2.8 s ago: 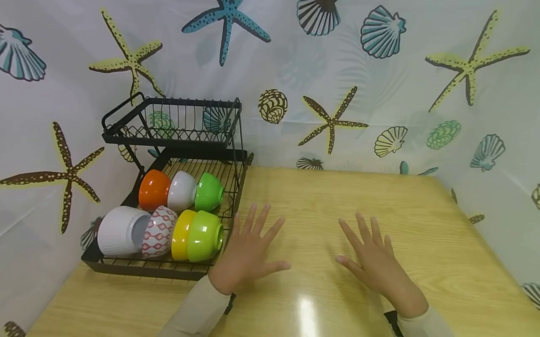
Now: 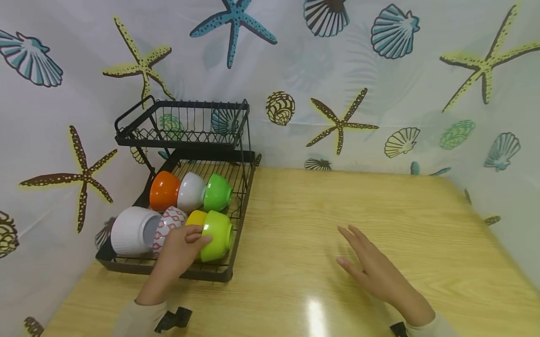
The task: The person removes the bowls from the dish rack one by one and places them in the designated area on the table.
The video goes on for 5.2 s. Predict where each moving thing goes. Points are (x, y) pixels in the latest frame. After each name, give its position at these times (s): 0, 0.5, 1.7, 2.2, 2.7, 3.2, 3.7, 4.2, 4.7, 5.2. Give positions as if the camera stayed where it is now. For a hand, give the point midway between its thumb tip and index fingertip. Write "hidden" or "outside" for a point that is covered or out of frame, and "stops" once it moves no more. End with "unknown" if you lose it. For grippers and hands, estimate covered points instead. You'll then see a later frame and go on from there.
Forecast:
lime green bowl: (217, 235) (217, 237) (214, 234) (214, 232) (226, 233) (247, 238) (275, 250) (289, 257) (295, 262) (300, 271)
left hand: (213, 229) (213, 228) (209, 225) (209, 223) (220, 226) (241, 239) (268, 256) (285, 272) (291, 280) (296, 287)

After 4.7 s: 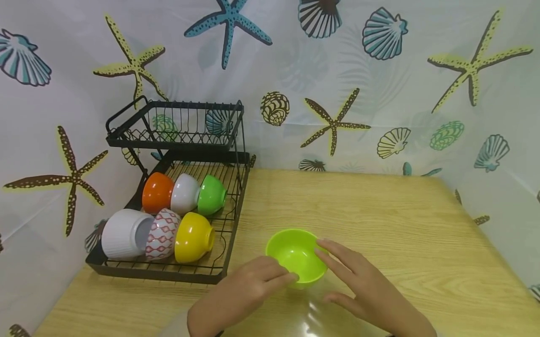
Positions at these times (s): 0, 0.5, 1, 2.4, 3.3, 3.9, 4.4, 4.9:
lime green bowl: (296, 256) (301, 265) (306, 269) (306, 245) (314, 204) (310, 191) (305, 195) (303, 195)
left hand: (290, 278) (295, 285) (296, 290) (294, 266) (277, 247) (267, 240) (263, 241) (261, 241)
right hand: (320, 269) (316, 281) (322, 289) (322, 266) (326, 224) (318, 206) (312, 208) (310, 209)

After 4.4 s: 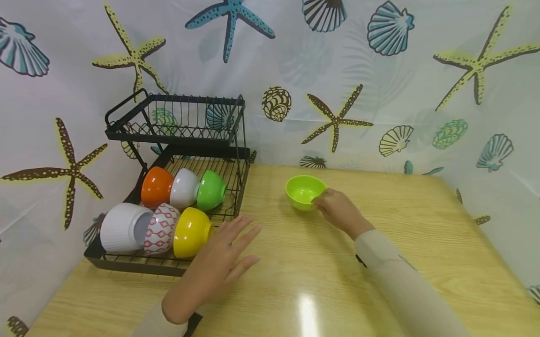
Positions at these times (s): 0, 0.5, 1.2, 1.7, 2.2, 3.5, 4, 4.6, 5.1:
left hand: (263, 237) (260, 237) (257, 235) (259, 235) (256, 230) (211, 211) (206, 215) (196, 220) (191, 224)
right hand: (312, 205) (310, 206) (309, 204) (308, 205) (303, 211) (314, 238) (315, 246) (316, 251) (317, 253)

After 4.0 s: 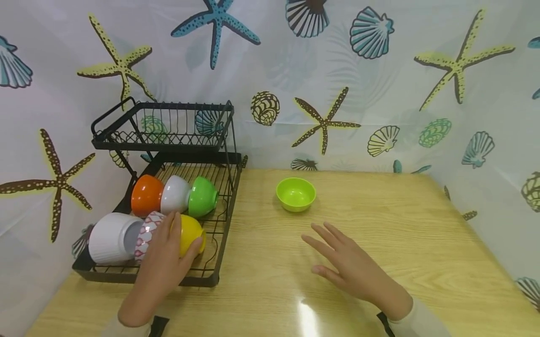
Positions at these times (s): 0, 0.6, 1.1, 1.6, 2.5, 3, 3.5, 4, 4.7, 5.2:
yellow bowl: (190, 235) (190, 235) (187, 239) (186, 239) (186, 239) (187, 239) (189, 238) (189, 236) (191, 234) (201, 233)
left hand: (197, 222) (187, 227) (182, 231) (181, 235) (181, 238) (182, 237) (183, 236) (182, 233) (183, 234) (193, 236)

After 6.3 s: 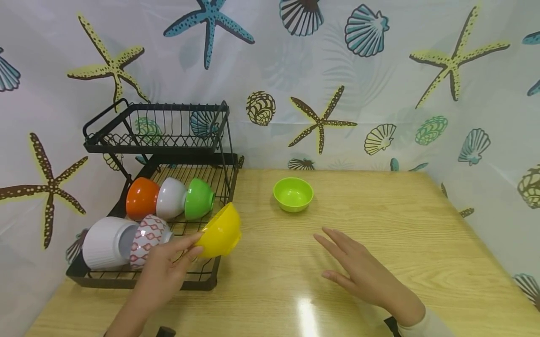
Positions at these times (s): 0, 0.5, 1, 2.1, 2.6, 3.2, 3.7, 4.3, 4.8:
yellow bowl: (219, 232) (224, 226) (235, 228) (262, 240) (273, 250) (281, 257) (283, 261) stops
left hand: (209, 237) (217, 243) (230, 250) (255, 262) (264, 272) (271, 279) (273, 283) stops
right hand: (318, 250) (320, 250) (319, 250) (309, 255) (298, 269) (293, 279) (296, 279) (300, 283) (301, 284)

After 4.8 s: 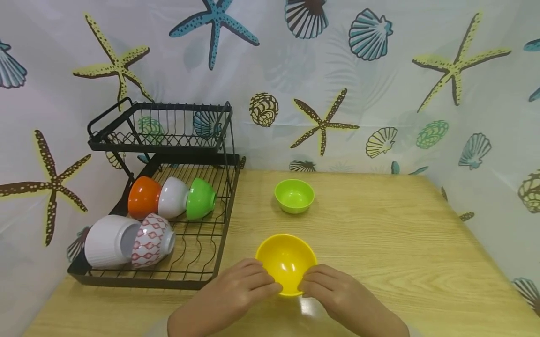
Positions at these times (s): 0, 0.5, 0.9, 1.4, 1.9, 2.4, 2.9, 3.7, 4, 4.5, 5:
yellow bowl: (286, 265) (285, 264) (285, 260) (286, 252) (293, 243) (307, 221) (312, 204) (305, 189) (302, 185) (296, 190) (294, 192)
left hand: (276, 286) (276, 286) (275, 281) (273, 274) (265, 269) (253, 262) (245, 262) (241, 261) (244, 261) (242, 262) (240, 257)
right hand: (302, 285) (302, 282) (301, 280) (302, 273) (305, 263) (316, 242) (318, 223) (309, 203) (306, 198) (301, 201) (302, 203)

